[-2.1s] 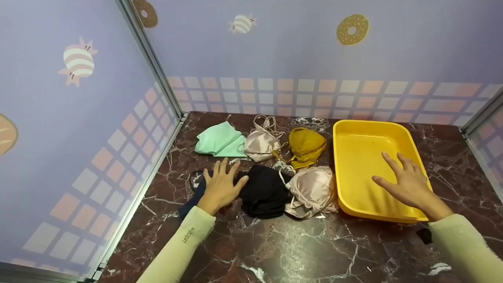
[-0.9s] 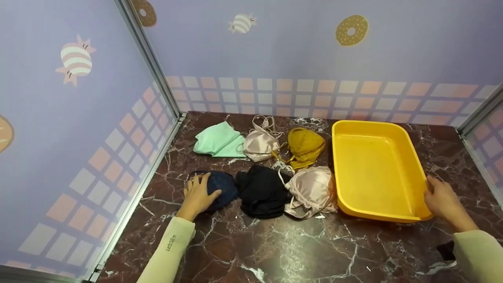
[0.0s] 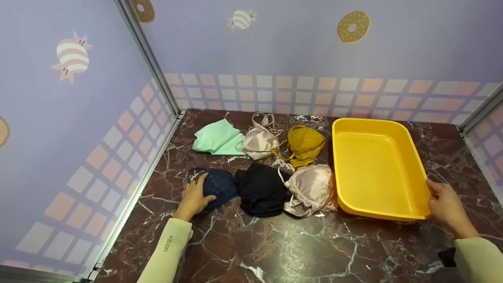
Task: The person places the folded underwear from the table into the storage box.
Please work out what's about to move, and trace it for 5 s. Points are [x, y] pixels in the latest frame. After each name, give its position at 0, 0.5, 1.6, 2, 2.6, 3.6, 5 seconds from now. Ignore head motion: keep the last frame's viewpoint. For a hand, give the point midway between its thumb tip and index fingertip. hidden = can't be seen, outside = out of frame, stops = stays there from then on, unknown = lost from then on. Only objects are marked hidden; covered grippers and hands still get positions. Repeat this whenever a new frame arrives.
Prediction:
navy blue bra: [215, 187] [214, 183] [223, 165] [234, 157] [262, 138] [353, 148] [356, 187]
left hand: [209, 181] [206, 177] [211, 162] [219, 156] [244, 139] [332, 147] [353, 176]

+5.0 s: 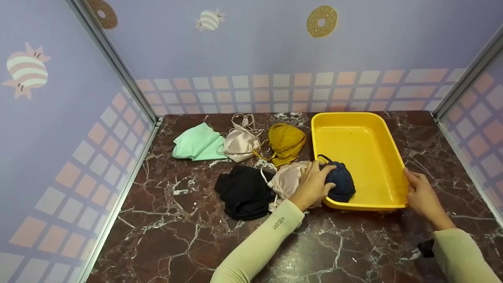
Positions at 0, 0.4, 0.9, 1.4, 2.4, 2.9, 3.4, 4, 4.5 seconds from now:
left hand: [333, 171] [333, 169] [322, 166] [280, 163] [236, 182] [245, 179] [245, 178] [240, 175] [235, 166]

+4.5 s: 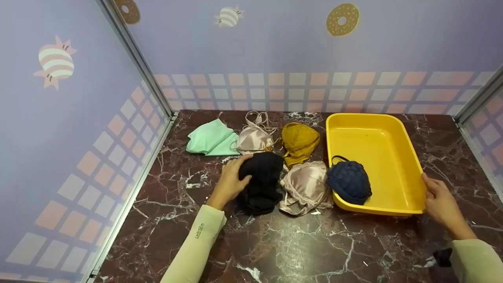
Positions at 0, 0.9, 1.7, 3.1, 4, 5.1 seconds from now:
black bra: [260, 180] [273, 153] [314, 146] [425, 163] [364, 185] [359, 184]
left hand: [248, 162] [256, 137] [296, 127] [402, 136] [368, 173] [323, 156]

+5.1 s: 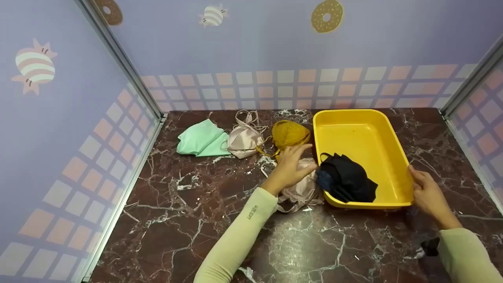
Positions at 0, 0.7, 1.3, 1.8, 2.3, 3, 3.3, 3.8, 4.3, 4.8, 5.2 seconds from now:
pink satin bra with lace trim: [299, 186] [294, 184] [298, 183] [297, 182] [293, 184] [301, 182] [300, 180] [290, 166] [294, 151] [324, 149] [356, 153]
left hand: [312, 153] [300, 172] [299, 176] [293, 174] [291, 176] [298, 177] [295, 175] [280, 164] [281, 150] [308, 147] [336, 150]

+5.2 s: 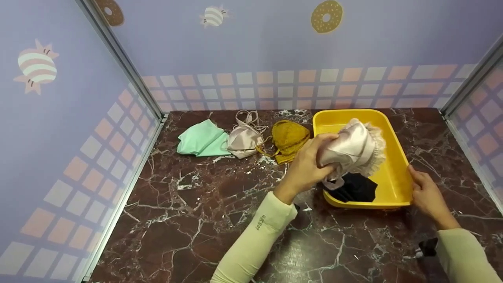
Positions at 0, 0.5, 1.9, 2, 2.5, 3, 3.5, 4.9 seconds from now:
pink satin bra with lace trim: [353, 149] [387, 159] [386, 171] [381, 170] [360, 177] [368, 178] [372, 178] [367, 180]
left hand: [335, 149] [366, 155] [376, 162] [372, 161] [354, 164] [360, 166] [357, 167] [338, 142]

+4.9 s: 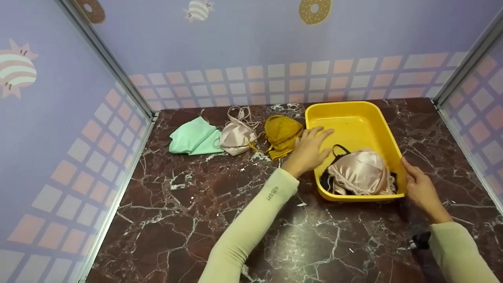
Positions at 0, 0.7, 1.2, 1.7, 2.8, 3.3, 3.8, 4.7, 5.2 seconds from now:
mint green underwear: [195, 138] [195, 138] [195, 138] [193, 138] [194, 151] [196, 163] [197, 167] [200, 166] [202, 165]
left hand: [330, 136] [238, 135] [203, 142] [194, 151] [193, 163] [192, 173] [179, 162] [185, 165] [190, 160]

